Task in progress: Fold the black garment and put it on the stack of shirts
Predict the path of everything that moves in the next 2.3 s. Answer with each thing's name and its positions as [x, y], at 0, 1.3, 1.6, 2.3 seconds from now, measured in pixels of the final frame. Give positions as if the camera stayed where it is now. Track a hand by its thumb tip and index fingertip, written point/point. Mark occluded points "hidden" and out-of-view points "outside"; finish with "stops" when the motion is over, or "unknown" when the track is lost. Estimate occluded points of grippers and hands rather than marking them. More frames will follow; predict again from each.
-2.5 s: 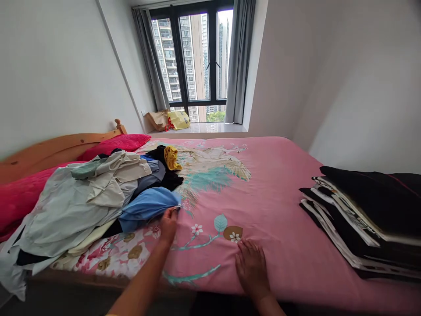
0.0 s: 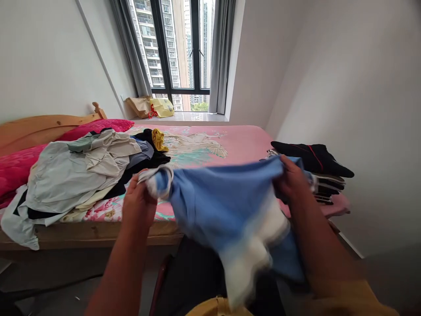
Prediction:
blue polo shirt with white collar: [227, 206] [224, 189] [228, 197] [221, 206]
left hand: [152, 180]/[151, 174] [199, 184]/[201, 187] [197, 197]/[197, 196] [212, 219]/[216, 217]
right hand: [279, 158]/[269, 161] [239, 219]/[240, 220] unknown

